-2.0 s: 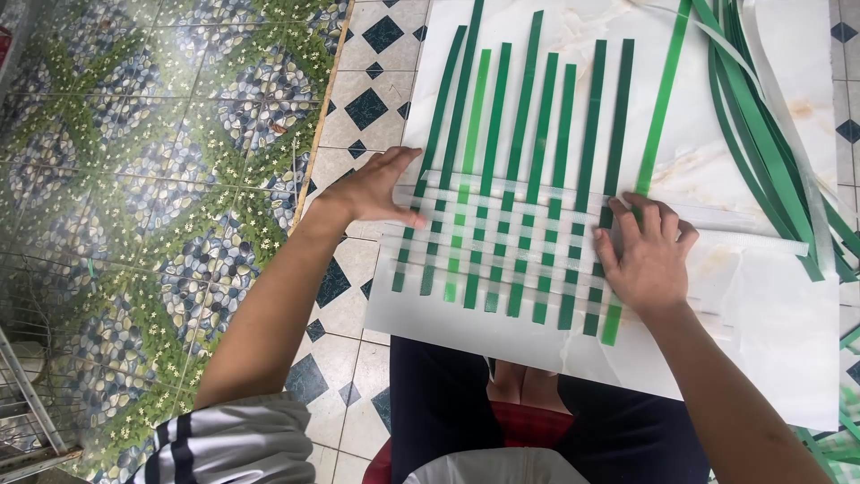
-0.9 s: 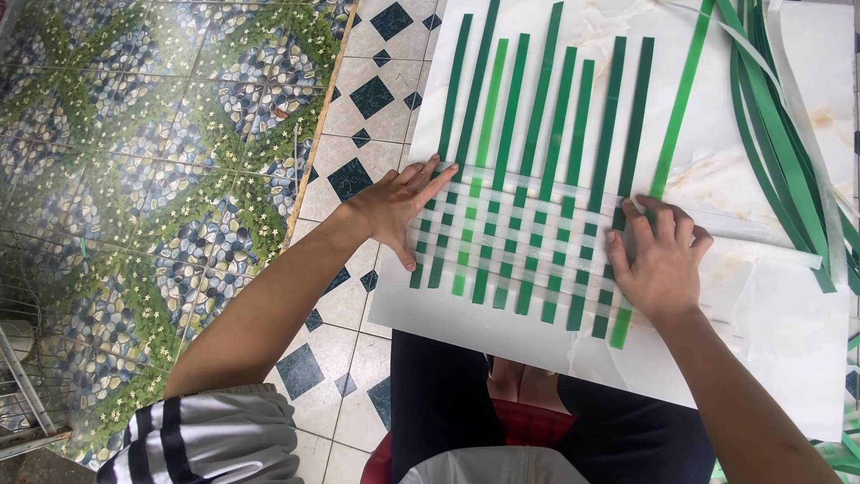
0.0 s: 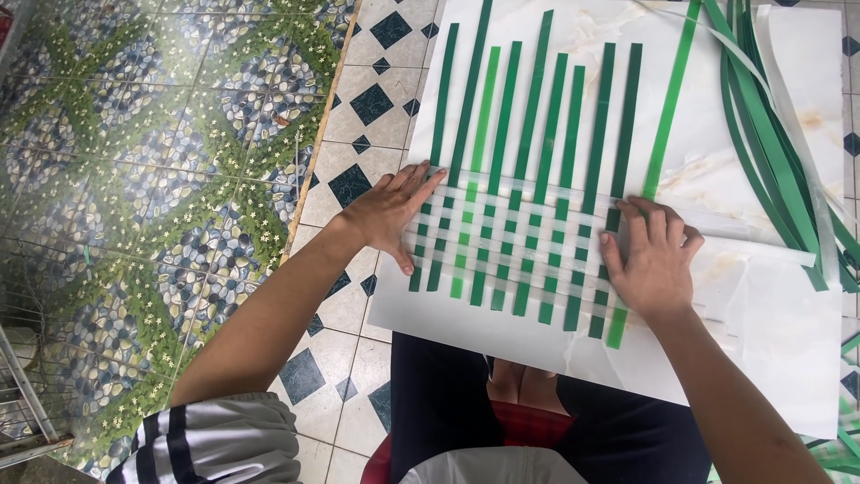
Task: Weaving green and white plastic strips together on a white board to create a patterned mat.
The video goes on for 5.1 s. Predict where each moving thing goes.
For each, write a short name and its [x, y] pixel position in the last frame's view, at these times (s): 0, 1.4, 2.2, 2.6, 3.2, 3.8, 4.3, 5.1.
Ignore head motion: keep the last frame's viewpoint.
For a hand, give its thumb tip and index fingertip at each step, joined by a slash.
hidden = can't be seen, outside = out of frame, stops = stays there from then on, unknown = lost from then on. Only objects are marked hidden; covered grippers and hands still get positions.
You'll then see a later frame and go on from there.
left hand: [405, 279]/[442, 170] [406, 278]/[457, 176] [432, 261]/[481, 215] [517, 262]/[490, 213] [519, 262]/[460, 205] [503, 257]/[472, 223] [539, 294]/[493, 227] [542, 285]/[495, 226]
right hand: [606, 235]/[622, 206] [611, 236]/[610, 208] [610, 236]/[616, 215] [612, 237]/[614, 215] [610, 235]/[612, 217] [667, 218]/[646, 210] [693, 348]/[714, 331] [644, 360]/[678, 330]

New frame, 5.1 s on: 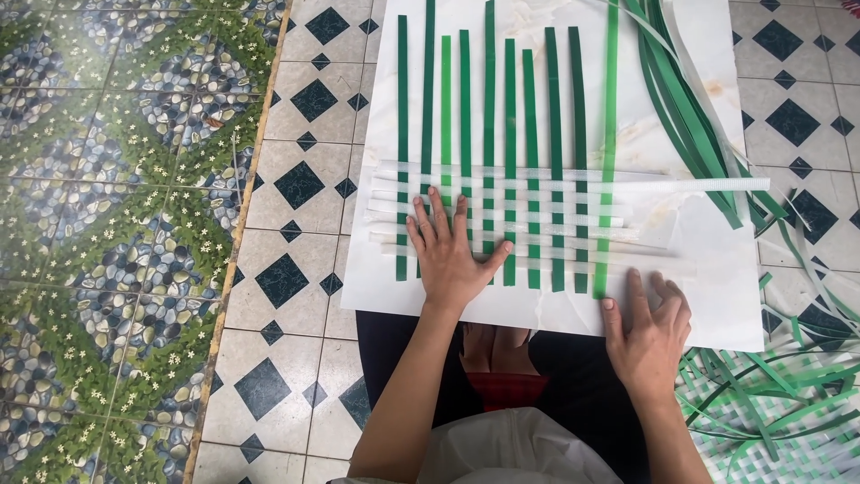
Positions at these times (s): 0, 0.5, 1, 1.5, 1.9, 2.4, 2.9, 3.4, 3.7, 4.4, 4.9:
left hand: [511, 244]/[461, 194] [510, 244]/[463, 195] [513, 247]/[463, 199] [413, 243]/[392, 172] [390, 270]/[420, 157] [400, 269]/[437, 160] [403, 258]/[410, 139] [391, 271]/[423, 155] [398, 272]/[424, 155] [423, 265]/[426, 157] [421, 266]/[426, 161]
right hand: [606, 303]/[632, 272] [601, 299]/[629, 270] [594, 297]/[619, 271] [601, 279]/[641, 234] [572, 300]/[569, 186] [567, 299]/[567, 187] stops

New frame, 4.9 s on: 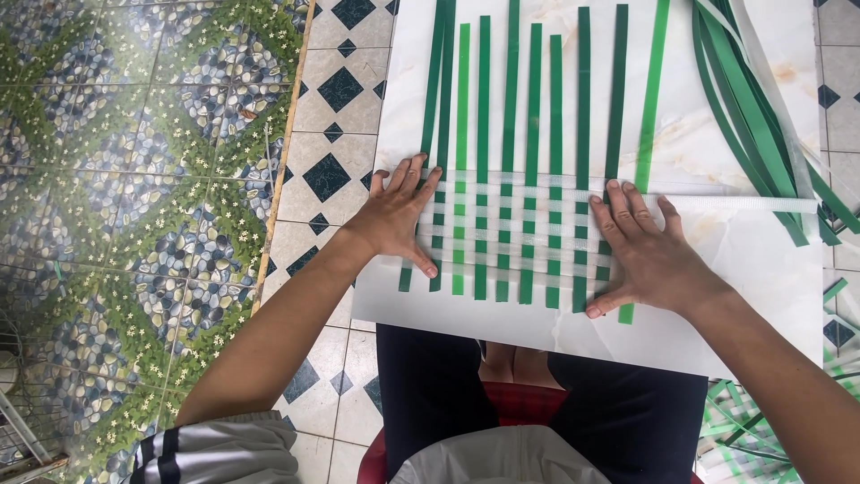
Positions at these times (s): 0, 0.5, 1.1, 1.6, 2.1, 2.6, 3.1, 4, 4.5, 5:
left hand: [431, 282]/[438, 169] [426, 277]/[439, 168] [411, 282]/[435, 165] [403, 277]/[431, 162] [392, 276]/[432, 165] [384, 273]/[433, 168] [397, 293]/[443, 178] [410, 290]/[451, 172] [425, 288]/[449, 166] [425, 289]/[458, 167]
right hand: [585, 318]/[594, 200] [585, 317]/[595, 199] [585, 317]/[595, 200] [585, 318]/[594, 201] [584, 317]/[593, 200] [584, 317]/[593, 202] [585, 317]/[593, 201] [591, 314]/[598, 199] [542, 303]/[559, 191] [539, 301]/[537, 173]

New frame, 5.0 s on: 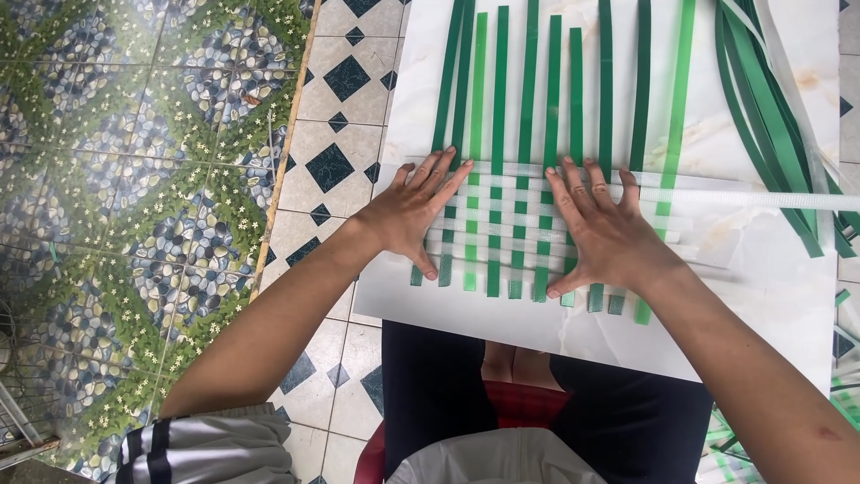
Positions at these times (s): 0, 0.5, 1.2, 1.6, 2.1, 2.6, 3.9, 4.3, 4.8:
left hand: [431, 286]/[471, 161] [435, 279]/[469, 158] [435, 272]/[461, 158] [449, 280]/[444, 158] [417, 278]/[407, 271] stops

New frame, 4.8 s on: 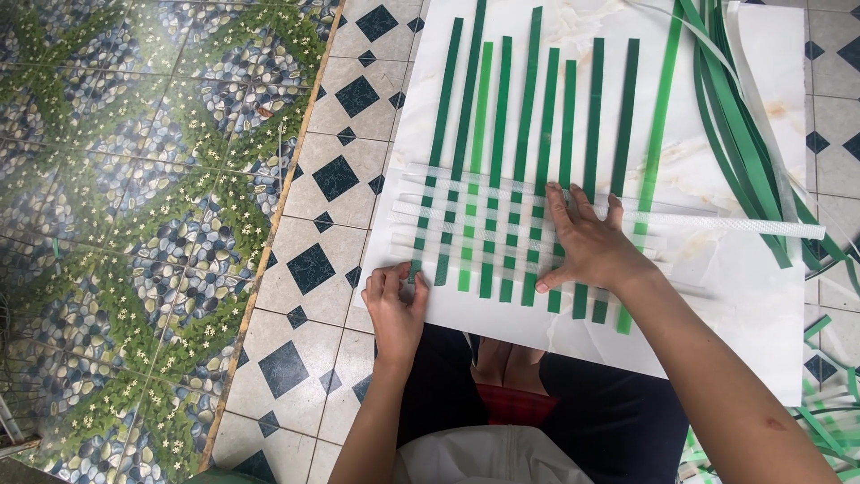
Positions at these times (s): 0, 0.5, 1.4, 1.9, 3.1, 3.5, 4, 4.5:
left hand: [417, 277]/[412, 270] [420, 279]/[408, 272] [394, 284]/[372, 277] [466, 298]/[457, 281] [601, 280]/[591, 214] stops
right hand: [528, 296]/[550, 189] [528, 297]/[552, 190] [518, 310]/[546, 201] [686, 222]/[702, 192] [596, 294]/[638, 195] [605, 322]/[638, 200] [603, 333]/[623, 204] [599, 287]/[633, 185]

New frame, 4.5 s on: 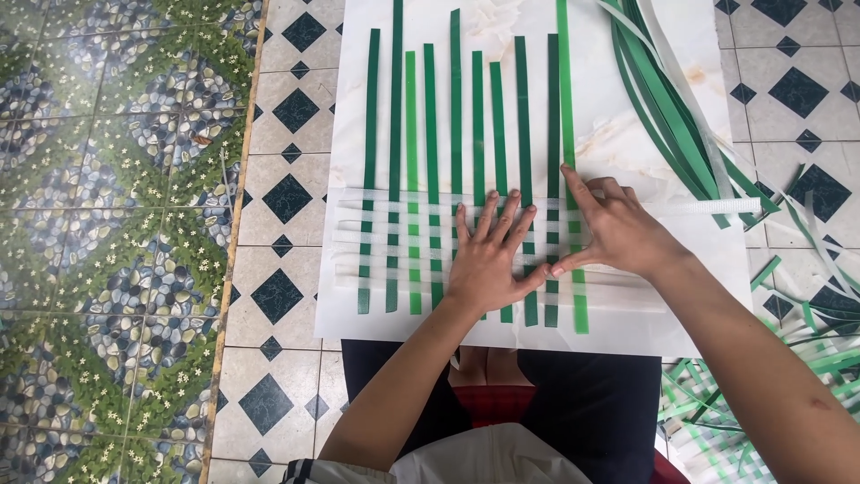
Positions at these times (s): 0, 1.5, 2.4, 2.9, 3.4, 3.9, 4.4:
left hand: [549, 273]/[534, 209] [542, 320]/[522, 199] stops
right hand: [552, 278]/[569, 172] [563, 322]/[564, 196] [541, 315]/[558, 200] [563, 324]/[563, 191] [574, 323]/[562, 193] stops

